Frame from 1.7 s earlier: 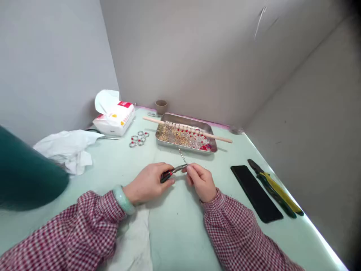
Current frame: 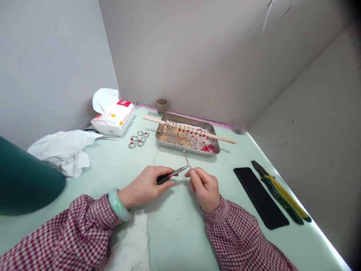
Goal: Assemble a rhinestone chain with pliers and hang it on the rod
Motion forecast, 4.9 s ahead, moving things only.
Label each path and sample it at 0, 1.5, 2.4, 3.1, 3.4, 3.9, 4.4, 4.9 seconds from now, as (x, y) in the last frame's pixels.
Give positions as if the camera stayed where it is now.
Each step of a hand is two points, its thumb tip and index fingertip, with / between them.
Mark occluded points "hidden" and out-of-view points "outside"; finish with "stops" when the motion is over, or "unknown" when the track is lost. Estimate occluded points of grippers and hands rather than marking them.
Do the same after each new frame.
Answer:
small black-handled needle-nose pliers: (170, 175) (169, 176) (169, 180) (168, 179) (168, 182) (167, 185) (168, 174) (167, 171)
short silver rhinestone chain: (187, 161) (189, 163) (190, 165) (187, 167) (188, 169) (188, 174) (189, 164) (188, 165)
left hand: (174, 182)/(177, 181) (174, 182)/(179, 180) (175, 189)/(181, 183) (173, 187)/(177, 184) (173, 191)/(180, 187) (173, 195)/(180, 191) (175, 182)/(179, 177) (172, 179)/(177, 174)
right hand: (191, 173)/(186, 178) (190, 172)/(186, 180) (192, 173)/(189, 183) (191, 175)/(187, 182) (193, 178)/(189, 186) (193, 181)/(192, 192) (192, 172)/(188, 180) (192, 173)/(187, 181)

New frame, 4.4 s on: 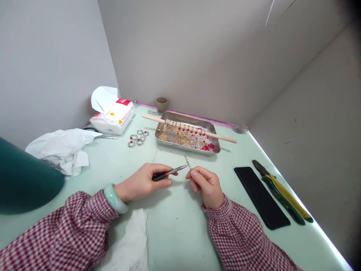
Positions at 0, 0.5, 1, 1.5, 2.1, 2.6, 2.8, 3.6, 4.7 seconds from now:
right hand: (192, 171)/(187, 179) (191, 172)/(186, 180) (190, 172)/(186, 181) (189, 172)/(186, 178) (191, 170)/(190, 171) (189, 170)/(186, 172) stops

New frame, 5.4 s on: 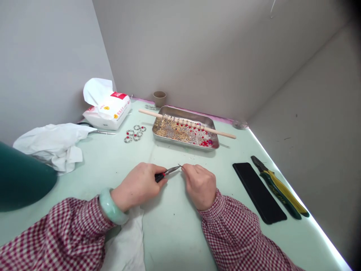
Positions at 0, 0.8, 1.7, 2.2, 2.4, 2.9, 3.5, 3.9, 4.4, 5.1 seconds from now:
left hand: (167, 179)/(167, 182) (168, 178)/(170, 177) (169, 179)/(171, 180) (171, 179)/(173, 180) (173, 179)/(176, 179) (172, 179)/(172, 180) (172, 179)/(173, 180) (172, 180)/(177, 177) (172, 180)/(177, 177) (170, 177)/(173, 176)

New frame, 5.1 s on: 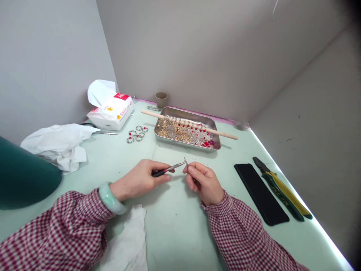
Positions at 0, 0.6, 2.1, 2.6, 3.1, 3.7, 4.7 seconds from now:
right hand: (188, 167)/(184, 172) (189, 166)/(185, 171) (188, 167)/(184, 170) (186, 167)/(183, 170) (185, 169)/(181, 172) (186, 170)/(181, 173) (222, 171)/(220, 165)

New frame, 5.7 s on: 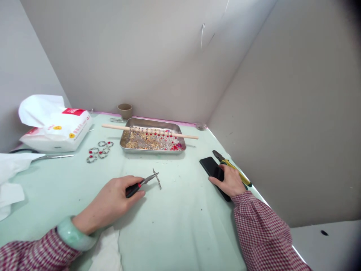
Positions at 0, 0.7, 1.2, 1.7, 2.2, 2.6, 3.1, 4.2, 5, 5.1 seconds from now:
small black-handled needle-nose pliers: (140, 184) (138, 183) (134, 178) (135, 182) (136, 180) (137, 179) (138, 180) (132, 175) stops
short silver rhinestone chain: (157, 179) (156, 175) (149, 162) (151, 168) (151, 164) (152, 166) (156, 173) (146, 159) stops
left hand: (144, 190)/(147, 185) (144, 188)/(145, 183) (143, 181)/(143, 176) (143, 185)/(144, 179) (145, 184)/(144, 179) (144, 184)/(145, 181) (145, 185)/(145, 180) (142, 179)/(142, 175) (143, 180)/(140, 174) (143, 181)/(141, 174)
right hand: (211, 176)/(219, 167) (204, 175)/(209, 163) (153, 170)/(150, 171) (155, 173)/(151, 174) (154, 171)/(150, 171) (155, 172)/(152, 172) (209, 180)/(206, 168) (148, 163)/(144, 164) (150, 165)/(146, 169) (151, 164)/(147, 169)

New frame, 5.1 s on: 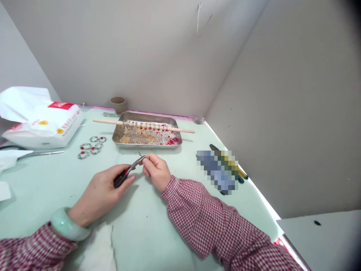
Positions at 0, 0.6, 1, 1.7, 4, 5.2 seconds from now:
right hand: (144, 160)/(140, 165) (142, 162)/(136, 168) (144, 162)/(140, 169) (143, 165)/(139, 174) (146, 159)/(138, 164) (144, 161)/(142, 171)

